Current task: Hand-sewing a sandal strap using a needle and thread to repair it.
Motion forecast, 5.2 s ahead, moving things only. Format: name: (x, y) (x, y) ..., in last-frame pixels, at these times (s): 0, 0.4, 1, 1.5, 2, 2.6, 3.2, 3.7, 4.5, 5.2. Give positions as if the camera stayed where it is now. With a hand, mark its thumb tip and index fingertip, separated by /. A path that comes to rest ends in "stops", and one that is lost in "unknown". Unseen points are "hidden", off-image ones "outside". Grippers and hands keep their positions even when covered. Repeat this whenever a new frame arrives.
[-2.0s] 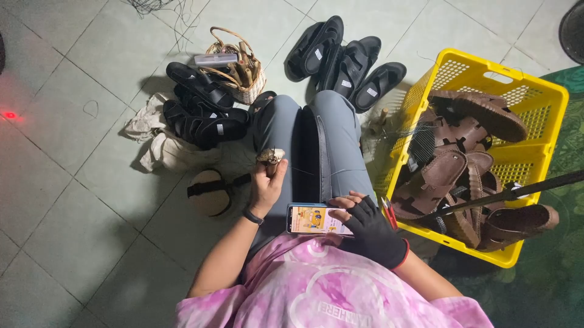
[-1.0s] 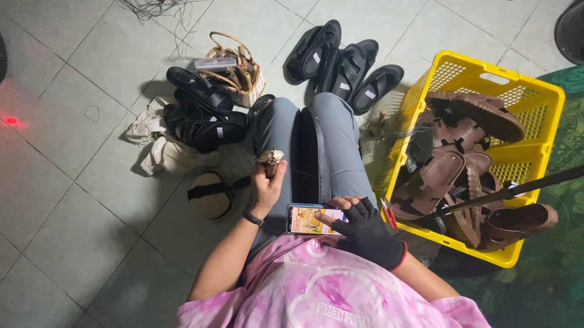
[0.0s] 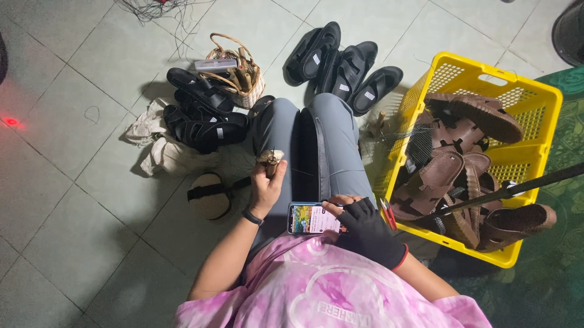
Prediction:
smartphone: (320, 219) (321, 222) (342, 219) (460, 238) (508, 268) (495, 257) (507, 250) (487, 249) (456, 233) (456, 233)
left hand: (284, 162)/(281, 158) (283, 162)/(281, 159) (282, 159)/(278, 167) (279, 162)/(277, 156) (280, 162)/(278, 157) (280, 163)/(277, 156) (279, 163)/(277, 161) (280, 166)/(278, 160) (277, 161)/(266, 179) (334, 215)/(309, 166)
right hand: (322, 235)/(322, 202) (334, 234)/(317, 204) (340, 225)/(319, 211) (418, 262)/(435, 225) (475, 288)/(511, 271) (466, 277)/(499, 258) (479, 265)/(505, 250) (465, 276)/(491, 243) (434, 281)/(439, 259) (348, 189)/(350, 172)

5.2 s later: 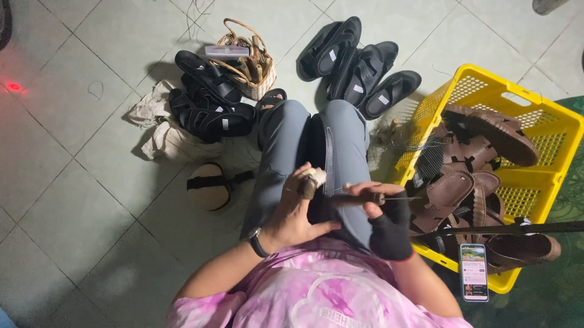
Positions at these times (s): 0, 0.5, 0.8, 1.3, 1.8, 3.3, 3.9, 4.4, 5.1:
sewing awl with wooden handle: (367, 199) (340, 194) (342, 193) (341, 196) (339, 189) (335, 187) (349, 191) (342, 191) (333, 186)
left hand: (343, 227)/(323, 174) (326, 215)/(312, 167) (326, 216)/(312, 169) (321, 209)/(311, 163) (331, 208)/(323, 161) (311, 194)/(318, 194) (312, 189)/(309, 180) (313, 193)/(310, 184) (316, 193)/(309, 180)
right hand: (363, 204)/(366, 186) (341, 206)/(331, 183) (343, 202)/(332, 187) (349, 206)/(333, 188) (338, 202)/(338, 191) (342, 203)/(337, 187) (356, 200)/(342, 178) (349, 202)/(333, 181) (342, 200)/(335, 182)

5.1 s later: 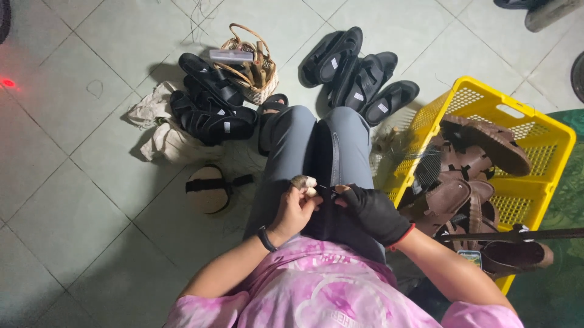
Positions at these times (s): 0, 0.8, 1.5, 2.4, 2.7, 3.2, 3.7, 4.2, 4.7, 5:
black sandal: (326, 178) (324, 175) (321, 175) (320, 175) (326, 176) (313, 176) (316, 179) (330, 180) stops
sewing awl with wooden handle: (337, 190) (350, 213) hidden (458, 136) (343, 203) (325, 217) (346, 202) (361, 191) (351, 191) (351, 197)
left hand: (320, 197)/(313, 184) (340, 203)/(330, 203) (329, 205)/(317, 205) (319, 207)/(300, 186) (317, 195)/(304, 207) (302, 189)/(295, 204) (314, 203)/(299, 187) (293, 176)/(271, 160) (336, 218)/(320, 165) (338, 217)/(322, 164)
right hand: (346, 204)/(339, 186) (360, 234)/(357, 220) (404, 172)/(407, 159) (439, 138)/(453, 138) (344, 216)/(339, 196) (317, 221)/(314, 218) (327, 207)/(325, 202) (351, 207)/(350, 181) (346, 202)/(340, 185) (352, 210)/(346, 187)

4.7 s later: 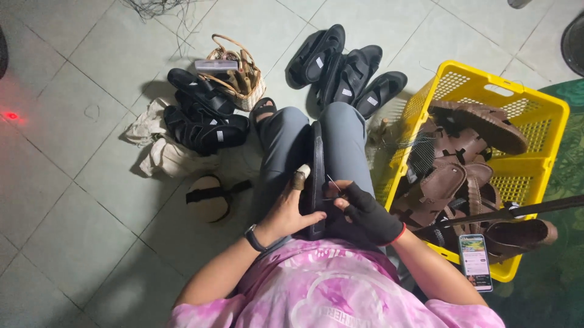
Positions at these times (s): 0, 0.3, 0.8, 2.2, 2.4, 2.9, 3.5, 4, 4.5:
black sandal: (316, 180) (317, 181) (322, 179) (327, 184) (326, 182) (327, 185) (325, 184) (318, 183) (320, 183)
sewing awl with wooden handle: (339, 190) (339, 195) (341, 196) (351, 204) (349, 206) (342, 199) (331, 201) (332, 198) (344, 205)
left hand: (328, 217)/(308, 167) (329, 216)/(310, 165) (329, 214)/(313, 165) (335, 224)/(328, 168) (334, 227)/(328, 172) (336, 223)/(321, 171) (318, 214)/(304, 192) (305, 195)/(312, 192) (329, 204)/(325, 195)
right hand: (334, 201)/(328, 184) (341, 208)/(333, 186) (342, 202)/(338, 193) (362, 222)/(354, 207) (359, 223)/(352, 210) (345, 213)/(344, 199) (335, 219)/(333, 196) (331, 213)/(333, 199) (353, 222)/(351, 210)

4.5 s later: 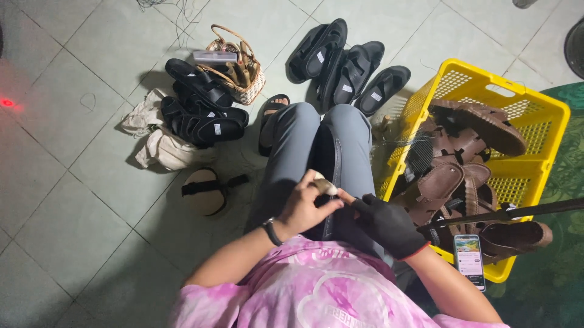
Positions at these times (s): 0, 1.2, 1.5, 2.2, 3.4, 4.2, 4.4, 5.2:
sewing awl with wooden handle: (349, 200) (381, 182) (355, 205) (335, 189) (346, 193) (339, 196) (341, 194) (352, 194)
left hand: (334, 199)/(330, 190) (326, 206)/(309, 204) (290, 155)/(306, 163) (303, 193)/(288, 185) (331, 213)/(318, 168) (332, 210)/(321, 165) (335, 212)/(319, 156) (330, 195)/(327, 183)
right hand: (358, 218)/(356, 205) (384, 206)/(375, 178) (350, 215)/(346, 209) (320, 196)/(320, 192) (348, 202)/(347, 199) (344, 210)/(338, 195) (342, 207)/(341, 191) (360, 207)/(350, 188)

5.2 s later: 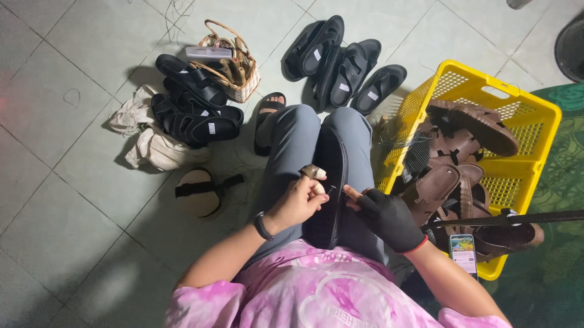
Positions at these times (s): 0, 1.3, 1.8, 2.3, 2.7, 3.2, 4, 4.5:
sewing awl with wooden handle: (349, 195) (413, 152) (369, 196) (358, 187) (350, 189) (347, 192) (342, 188) (346, 187)
left hand: (327, 196)/(323, 184) (332, 197)/(314, 187) (310, 168)/(322, 179) (322, 192)/(305, 173) (335, 205)/(317, 160) (332, 210)/(321, 164) (338, 210)/(331, 156) (322, 190)/(330, 185)
right hand: (357, 208)/(347, 188) (414, 172)/(416, 145) (346, 207)/(347, 205) (341, 196)/(342, 193) (359, 202)/(350, 173) (352, 202)/(344, 188) (345, 202)/(342, 186) (351, 204)/(346, 185)

